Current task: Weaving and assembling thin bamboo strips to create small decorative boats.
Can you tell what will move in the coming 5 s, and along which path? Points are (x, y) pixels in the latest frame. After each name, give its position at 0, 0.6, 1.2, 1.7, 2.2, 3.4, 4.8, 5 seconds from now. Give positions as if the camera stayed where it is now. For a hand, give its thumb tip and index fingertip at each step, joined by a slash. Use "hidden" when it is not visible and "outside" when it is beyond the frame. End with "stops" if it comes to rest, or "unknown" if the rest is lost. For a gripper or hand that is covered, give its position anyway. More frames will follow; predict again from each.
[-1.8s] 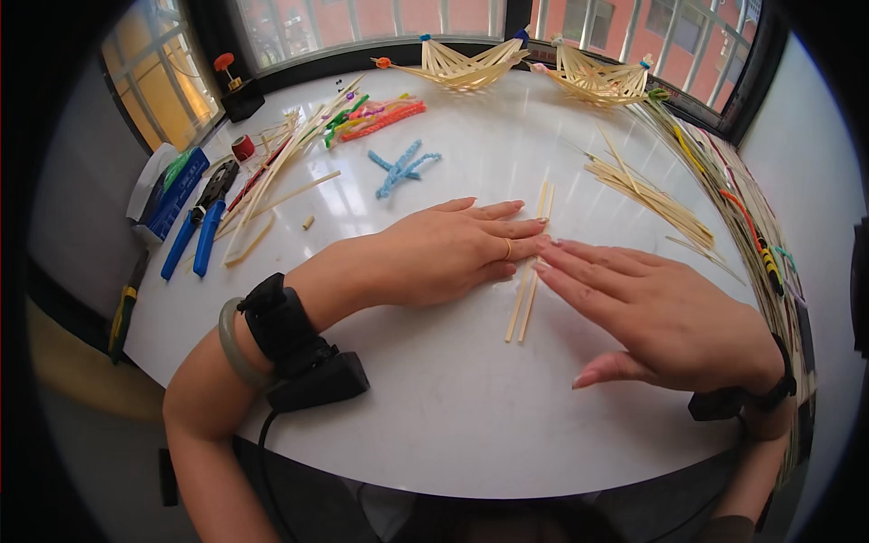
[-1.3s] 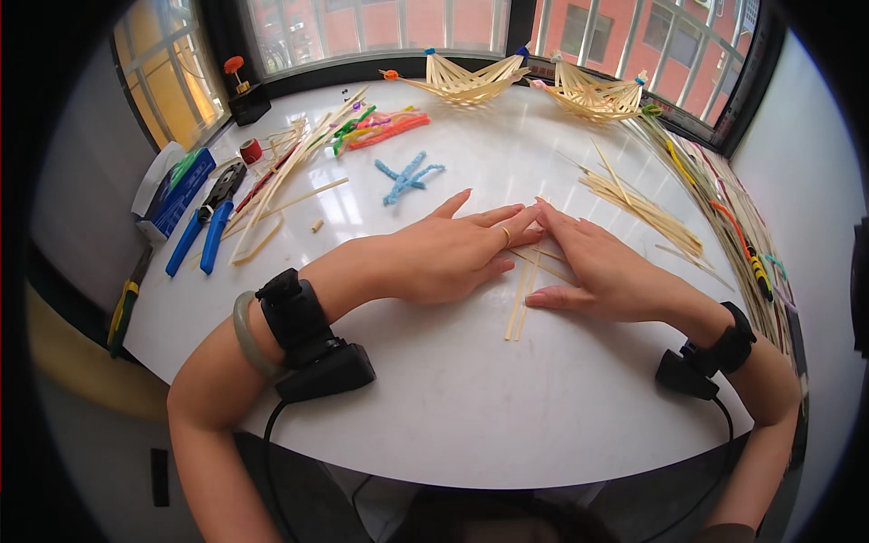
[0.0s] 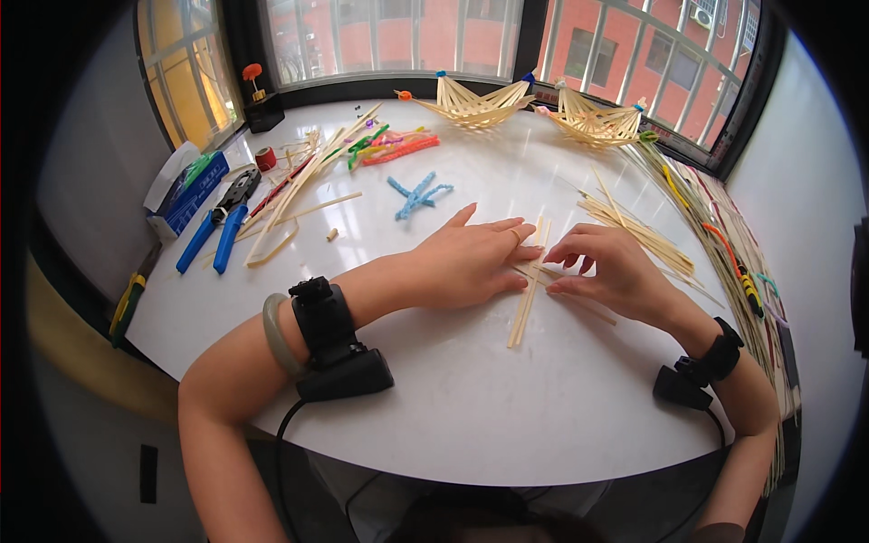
left hand: (517, 279)/(530, 239) (512, 268)/(534, 251) (519, 258)/(532, 247) (515, 256)/(529, 233) (521, 289)/(534, 256) (526, 294)/(533, 249) (518, 289)/(535, 261) (519, 292)/(530, 270)
right hand: (554, 290)/(552, 261) (554, 283)/(554, 270) (553, 277)/(556, 266) (550, 277)/(553, 269) (552, 277)/(555, 269) (550, 276)/(555, 265) (536, 313)/(535, 270) (534, 314)/(538, 276)

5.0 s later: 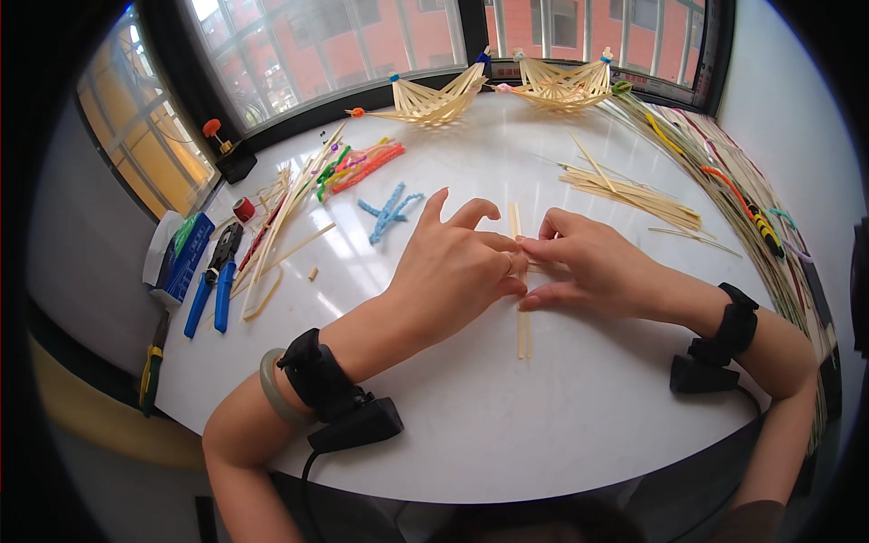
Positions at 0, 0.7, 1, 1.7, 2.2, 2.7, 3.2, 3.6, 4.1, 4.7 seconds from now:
thin bamboo strip: (697, 239) (697, 239) (697, 239) (696, 239) (678, 190) (658, 207) (607, 184) (614, 205) (568, 243) (530, 265)
right hand: (532, 310)/(531, 267) (588, 263)/(573, 239) (629, 175)/(623, 165) (695, 233)/(689, 228) (679, 195)/(676, 193) (647, 167)/(648, 166) (624, 147)/(622, 143) (625, 169)/(624, 166) (581, 211)/(584, 209) (536, 229)/(539, 230)

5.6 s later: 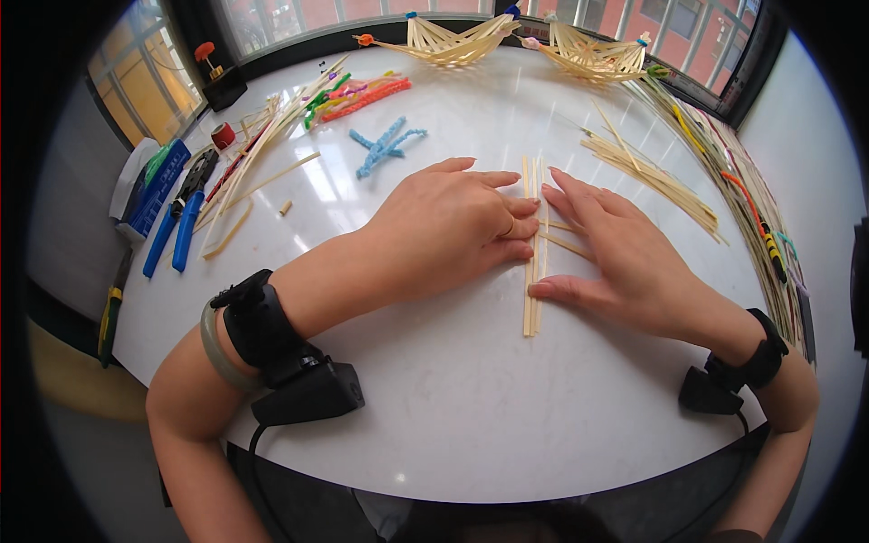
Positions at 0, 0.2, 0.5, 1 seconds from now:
right hand: (547, 292)/(560, 184) (539, 291)/(561, 186) (536, 288)/(562, 169) (570, 295)/(551, 210)

